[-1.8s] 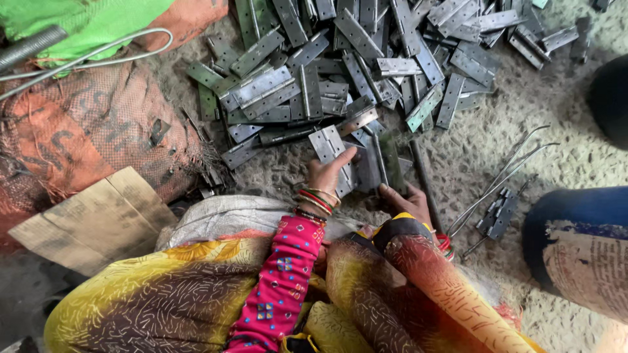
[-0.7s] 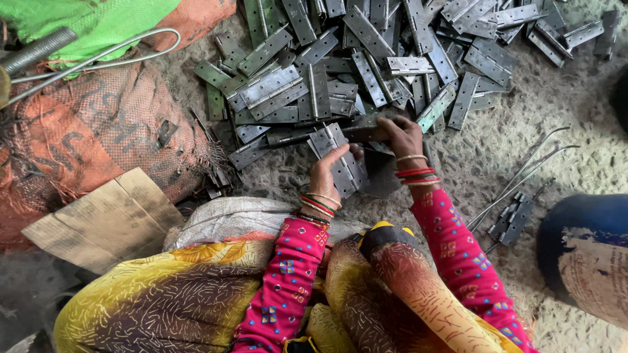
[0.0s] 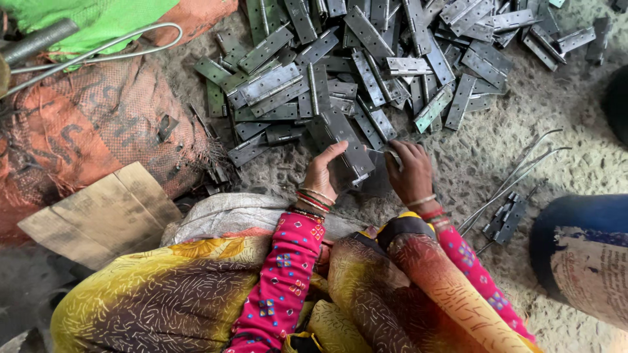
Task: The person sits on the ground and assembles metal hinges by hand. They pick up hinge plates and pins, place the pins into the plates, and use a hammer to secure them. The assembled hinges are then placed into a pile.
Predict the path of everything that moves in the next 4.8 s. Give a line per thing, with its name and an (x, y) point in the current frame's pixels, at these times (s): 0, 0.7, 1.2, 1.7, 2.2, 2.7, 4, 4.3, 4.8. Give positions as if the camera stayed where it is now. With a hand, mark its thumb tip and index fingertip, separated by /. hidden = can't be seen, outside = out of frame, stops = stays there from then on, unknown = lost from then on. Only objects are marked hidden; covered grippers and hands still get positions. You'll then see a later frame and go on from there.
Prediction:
metal rod used as a hammer: hidden hidden hidden hidden hidden hidden (424, 172) (433, 179) (449, 184)
stack of steel hinges: (341, 147) (331, 152) (351, 153) (342, 153) (340, 153) (341, 148) (373, 150) (385, 164) (383, 163)
steel hinge: hidden (366, 77) (366, 77) (379, 67) (361, 127) (406, 121) hidden hidden hidden
left hand: (342, 144)/(354, 140) (331, 141)/(338, 135) (348, 154)/(350, 144) (339, 146)/(361, 134) (345, 152)/(350, 147) (334, 145)/(352, 139) (389, 162)/(372, 132) (392, 172)/(382, 145) (389, 172)/(380, 145)
right hand: (387, 154)/(389, 143) (379, 127)/(389, 126) (392, 108)/(400, 108) (399, 103)/(400, 105) (385, 149)/(379, 143) (434, 144)/(426, 144) (426, 202)/(442, 197) (437, 205)/(437, 209) (419, 208)/(421, 193)

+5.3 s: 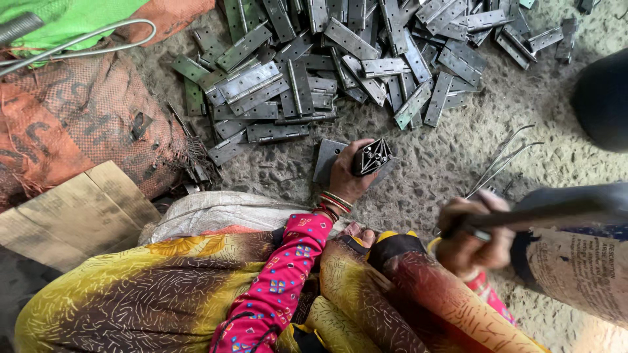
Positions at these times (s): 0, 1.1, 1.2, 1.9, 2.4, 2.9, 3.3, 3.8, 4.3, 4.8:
metal rod used as a hammer: (545, 214) (383, 157) (371, 158) (413, 161) (414, 183) stops
stack of steel hinges: (371, 158) (367, 160) (371, 156) (373, 156) (367, 155) (587, 158) outside hidden hidden hidden
greenish steel hinge: (413, 105) (413, 105) (413, 105) (413, 105) (413, 105) (413, 105) (413, 105) (413, 105) (425, 114) (407, 104)
left hand: (377, 166)/(370, 141) (379, 167)/(370, 143) (378, 167)/(369, 141) (379, 166)/(372, 141) (371, 153)/(379, 143) (415, 161)/(421, 145) (377, 140)/(380, 132) (356, 124)/(361, 118) (343, 129)/(345, 122) (346, 130)/(345, 127)
right hand: (478, 234)/(489, 196) (401, 191)/(405, 176) (391, 194)/(394, 179) (421, 193)/(428, 184) (397, 179)/(388, 170) (613, 206)/(574, 173) outside (439, 130)/(449, 133) (414, 130)/(432, 133) (398, 136)/(402, 140)

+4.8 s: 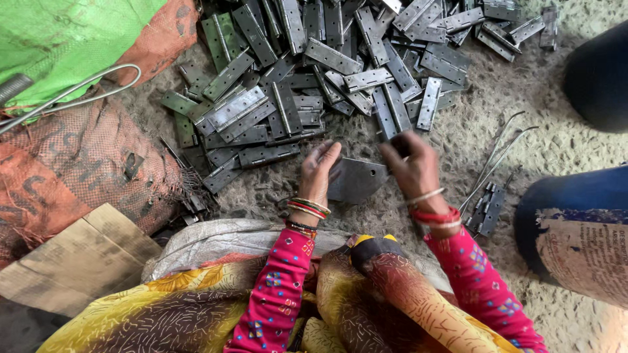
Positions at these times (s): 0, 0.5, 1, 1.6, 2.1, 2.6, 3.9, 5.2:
stack of steel hinges: hidden (329, 170) (328, 173) (327, 177) (320, 170) (305, 170) (249, 156) (249, 154)
steel hinge: (349, 92) (349, 92) (349, 92) (349, 93) (407, 109) (369, 162) hidden hidden
dark steel hinge: (284, 109) (284, 109) (284, 109) (284, 109) (284, 109) (284, 109) (314, 113) hidden
left hand: (334, 149)/(333, 145) (331, 156)/(333, 150) (331, 158)/(337, 153) (335, 159)/(338, 155) (320, 153)/(324, 152) (304, 152)/(305, 151) (245, 142)/(244, 132) (223, 144)/(244, 126)
right hand: (385, 149)/(390, 152) (399, 124)/(403, 127) (391, 122)/(399, 125) (348, 110)/(364, 100) (408, 143)/(408, 129) (377, 182)/(379, 171) (323, 124)/(340, 114) (297, 139)/(292, 121)

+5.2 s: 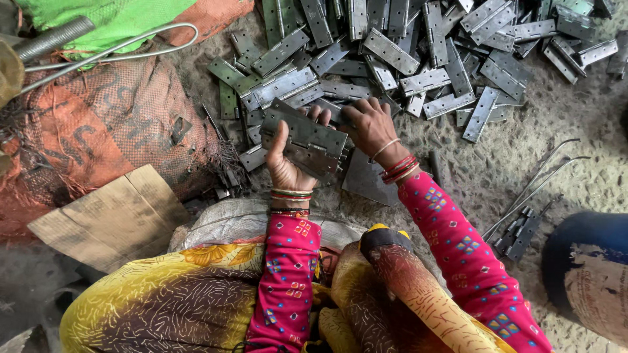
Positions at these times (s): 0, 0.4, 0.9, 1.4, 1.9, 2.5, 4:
stack of steel hinges: (304, 140) (302, 144) (307, 143) (312, 146) (319, 152) (292, 166) (299, 172)
dark steel hinge: (339, 113) (367, 134) (398, 164) (414, 156) (400, 178) (516, 234) hidden
left hand: (281, 125)/(304, 110) (298, 131)/(304, 111) (301, 127)/(308, 116) (308, 129)/(315, 119) (316, 131)/(324, 121) (286, 150)/(300, 143) (292, 151)/(299, 147)
right hand: (347, 131)/(346, 112) (384, 131)/(379, 130) (405, 180)/(408, 170) (410, 178)/(413, 170) (405, 193)/(416, 189) (526, 254)/(509, 243) (364, 128)/(374, 111)

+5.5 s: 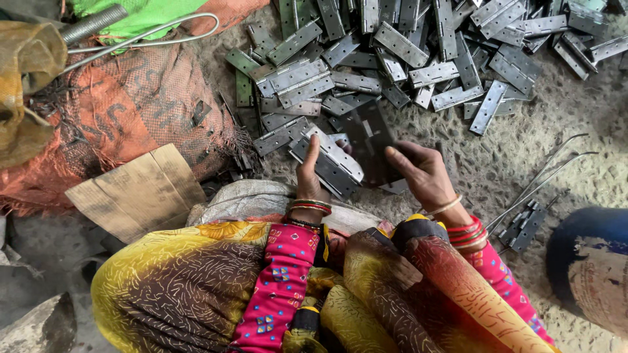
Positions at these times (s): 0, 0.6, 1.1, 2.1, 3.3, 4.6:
metal rod used as a hammer: (469, 215) (469, 215) (469, 215) (447, 177) (438, 150) (573, 117)
stack of steel hinges: (328, 162) (333, 162) (325, 164) (350, 159) (406, 160) (407, 156)
left hand: (316, 141)/(334, 138) (326, 150)/(339, 143) (318, 147)/(330, 139) (357, 147)/(355, 135) (412, 167)/(402, 142) (417, 165)/(405, 141)
right hand: (396, 149)/(390, 140) (360, 125)/(364, 118) (396, 182)/(402, 159) (437, 186)/(452, 181) (446, 196)/(441, 187) (539, 216)/(519, 187)

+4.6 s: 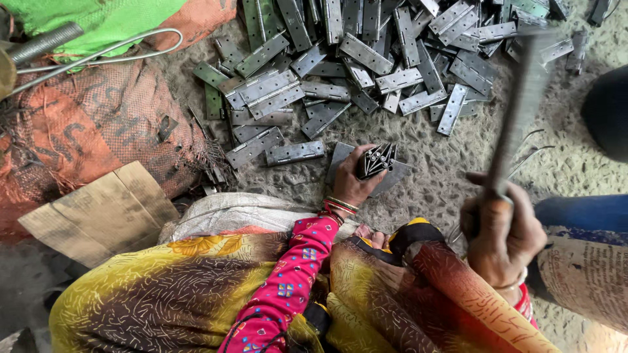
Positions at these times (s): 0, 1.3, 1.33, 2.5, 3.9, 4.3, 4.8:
metal rod used as a hammer: (515, 118) (402, 151) (383, 161) (424, 156) (437, 160) stops
stack of steel hinges: (377, 161) (379, 166) (381, 166) (381, 169) outside hidden hidden
left hand: (386, 169)/(374, 146) (390, 173)/(378, 150) (390, 173)/(379, 151) (391, 178)/(382, 155) (379, 148)/(384, 136) (349, 133)/(351, 122) (235, 112)/(230, 103)
right hand: (494, 208)/(475, 183) (416, 192)/(420, 179) (414, 191)/(417, 181) (436, 194)/(435, 191) outside (483, 158)/(471, 148) (299, 157)/(290, 137)

